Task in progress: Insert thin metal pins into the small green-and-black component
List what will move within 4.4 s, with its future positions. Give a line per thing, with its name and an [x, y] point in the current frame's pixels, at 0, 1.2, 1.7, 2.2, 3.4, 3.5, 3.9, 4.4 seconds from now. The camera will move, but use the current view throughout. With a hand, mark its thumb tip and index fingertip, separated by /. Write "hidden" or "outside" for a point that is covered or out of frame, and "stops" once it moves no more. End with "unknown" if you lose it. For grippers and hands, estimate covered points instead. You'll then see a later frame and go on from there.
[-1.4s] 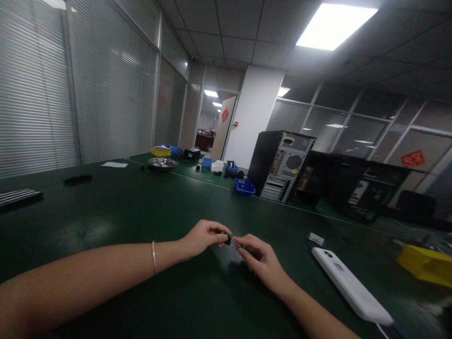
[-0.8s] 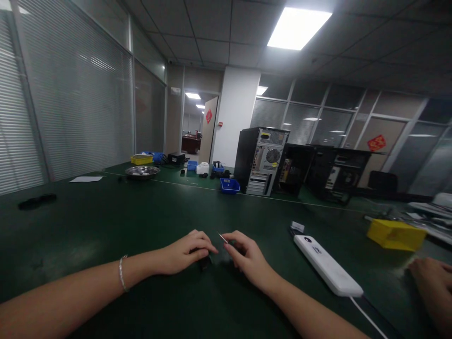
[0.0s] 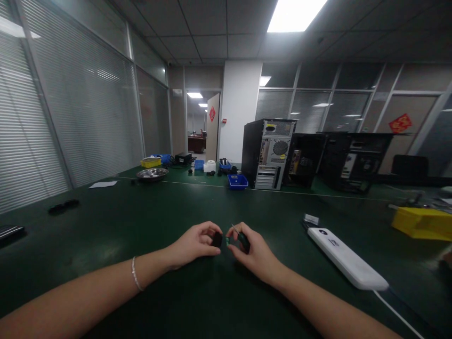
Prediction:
small green circuit board: [227, 241] [222, 241] [221, 240] [215, 232] [212, 236] stops
small dark-handled screwdriver: [242, 238] [238, 245] [235, 246] [237, 243] [237, 248] stops
left hand: [219, 254]/[222, 236] [225, 256]/[223, 236] [223, 236]/[225, 232] [215, 234]/[221, 231] [217, 245]/[223, 235] stops
right hand: [231, 251]/[233, 245] [226, 248]/[224, 240] [224, 248]/[223, 245] [230, 243]/[228, 239] [230, 248]/[219, 238] stops

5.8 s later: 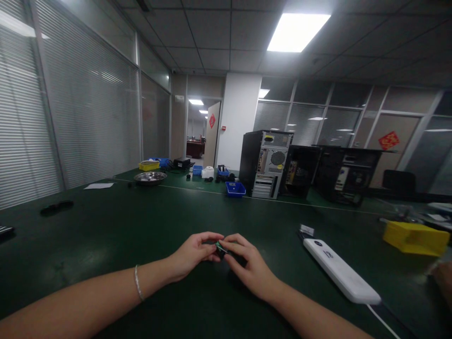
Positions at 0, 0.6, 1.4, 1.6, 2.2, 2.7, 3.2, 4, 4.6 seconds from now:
small black plastic housing: [220, 250] [214, 241] [216, 244] [215, 245] [212, 245] [209, 266] [209, 263] [215, 250] [216, 249]
small green circuit board: [220, 247] [215, 239] [218, 243] [217, 244] [218, 255] [219, 264] [218, 263] [220, 250] [218, 248]
small dark-handled screwdriver: [237, 257] [238, 252] [237, 251] [236, 252] [234, 251] [236, 251] [228, 256] [236, 250] [236, 252]
left hand: [220, 248]/[224, 238] [215, 240]/[218, 234] [217, 246]/[219, 239] [217, 246]/[218, 238] [214, 242]/[217, 241] [216, 256]/[223, 257] [209, 287]/[213, 258] [220, 268]/[220, 244] [223, 263]/[221, 242]
right hand: [227, 256]/[217, 244] [230, 251]/[224, 247] [229, 253]/[222, 252] [228, 252]/[221, 251] [229, 253]/[222, 250] [230, 250]/[223, 249] [221, 271]/[219, 261] [224, 253]/[226, 250] [224, 254]/[227, 254]

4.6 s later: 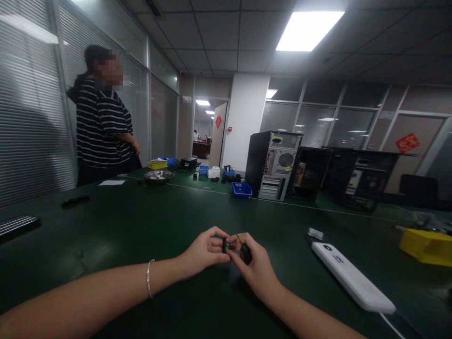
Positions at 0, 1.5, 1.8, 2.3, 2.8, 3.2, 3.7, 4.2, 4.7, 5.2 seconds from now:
small black plastic housing: [225, 246] [216, 235] [216, 236] [218, 237] [216, 243] [219, 240] [215, 238] [221, 239] stops
small green circuit board: [227, 245] hidden [216, 237] [220, 236] [219, 242] [220, 238] [216, 238] [222, 238] stops
small dark-handled screwdriver: [244, 250] [239, 248] [239, 248] [243, 249] [241, 255] [242, 250] [240, 248] [238, 256] stops
left hand: [232, 259]/[230, 240] [216, 230]/[222, 229] [224, 241]/[225, 233] [224, 243]/[229, 236] [225, 246]/[230, 243] [227, 246]/[230, 241] [224, 249]/[222, 238] [225, 244]/[227, 233] [226, 252]/[227, 232] [225, 251]/[231, 230]
right hand: [232, 252]/[235, 252] [234, 252]/[231, 248] [233, 252]/[230, 248] [236, 250]/[228, 241] [236, 254]/[227, 244] [235, 252]/[227, 244] [233, 249]/[226, 241] [230, 257]/[220, 251] [229, 258]/[219, 250] [230, 256]/[221, 246]

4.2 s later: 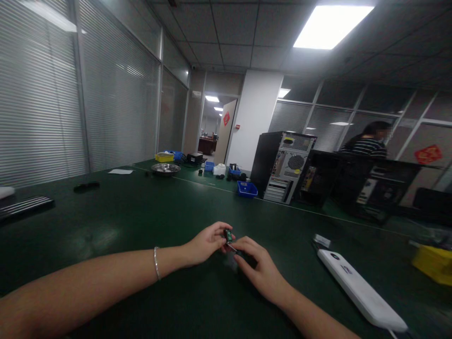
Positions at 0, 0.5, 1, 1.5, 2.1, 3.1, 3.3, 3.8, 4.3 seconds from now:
small black plastic housing: [227, 236] [226, 235] [226, 238] [223, 238] [223, 241] [229, 267] [229, 264] [228, 262] [232, 248]
small green circuit board: [229, 235] [229, 235] [227, 237] [225, 237] [226, 240] [233, 257] [234, 260] [239, 260] [245, 248]
small dark-handled screwdriver: [244, 255] [244, 256] [244, 254] [249, 251] [249, 255] [254, 250] [253, 249] [246, 258] [256, 246]
left hand: [231, 242]/[234, 231] [233, 250]/[234, 230] [231, 249]/[238, 228] [230, 244]/[235, 239] [231, 247]/[238, 243] [234, 263]/[244, 265] [234, 245]/[238, 252] [236, 277]/[232, 261] [233, 263]/[238, 244]
right hand: [236, 255]/[227, 249] [236, 256]/[226, 247] [237, 255]/[227, 244] [242, 250]/[234, 239] [241, 253]/[232, 242] [245, 248]/[238, 238] [246, 249]/[241, 244] [240, 269]/[237, 255] [244, 256]/[247, 243]

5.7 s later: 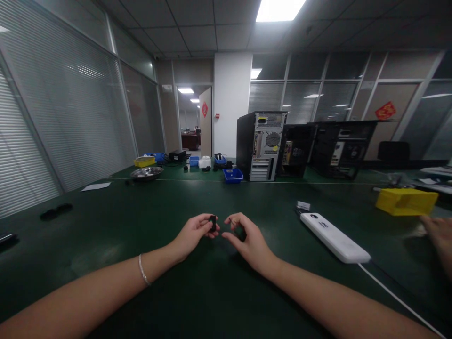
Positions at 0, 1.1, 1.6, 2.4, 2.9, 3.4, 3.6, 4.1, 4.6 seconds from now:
small dark-handled screwdriver: [239, 232] [240, 221] [232, 234] [234, 236] [234, 234] [232, 236] [233, 235] [231, 238] [234, 231]
left hand: [216, 223]/[219, 219] [211, 220]/[217, 216] [214, 229]/[219, 223] [216, 234]/[223, 227] [217, 232]/[218, 223] stops
right hand: [226, 234]/[232, 231] [230, 226]/[233, 224] [228, 240]/[219, 230] [229, 241]/[219, 231] [228, 238]/[220, 229] [227, 242]/[217, 234] [227, 239]/[218, 233] [226, 243]/[214, 233] [228, 234]/[219, 222]

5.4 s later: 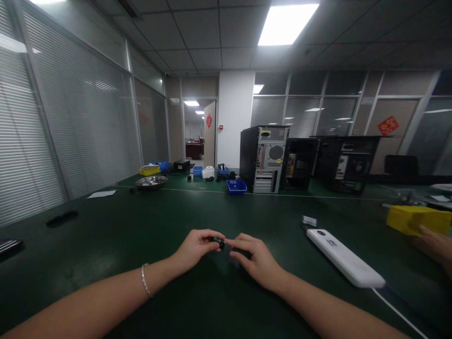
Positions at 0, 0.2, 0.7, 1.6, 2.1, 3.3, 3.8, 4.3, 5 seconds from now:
small black plastic housing: [218, 244] [219, 243] [217, 253] [221, 251] [223, 251] [210, 234] [212, 231] [215, 239] [217, 245]
small green circuit board: [218, 241] [220, 240] [223, 246] [230, 256] [227, 249] hidden hidden [215, 238] [219, 244]
small dark-handled screwdriver: [240, 251] [240, 250] [241, 248] [238, 251] [242, 248] [250, 243] [252, 240] [240, 246] [240, 253]
left hand: [222, 247]/[226, 238] [222, 245]/[226, 236] [225, 257]/[231, 264] [223, 264]/[226, 247] [227, 267]/[229, 245] [213, 227]/[218, 226] [215, 229]/[219, 227] [221, 244]/[224, 237] [222, 253]/[228, 245]
right hand: [232, 253]/[223, 241] [231, 252]/[222, 239] [233, 250]/[224, 238] [232, 263]/[232, 254] [231, 256]/[233, 250] [238, 240]/[238, 247] [239, 236]/[243, 244] [234, 250]/[230, 245] [234, 255]/[231, 256]

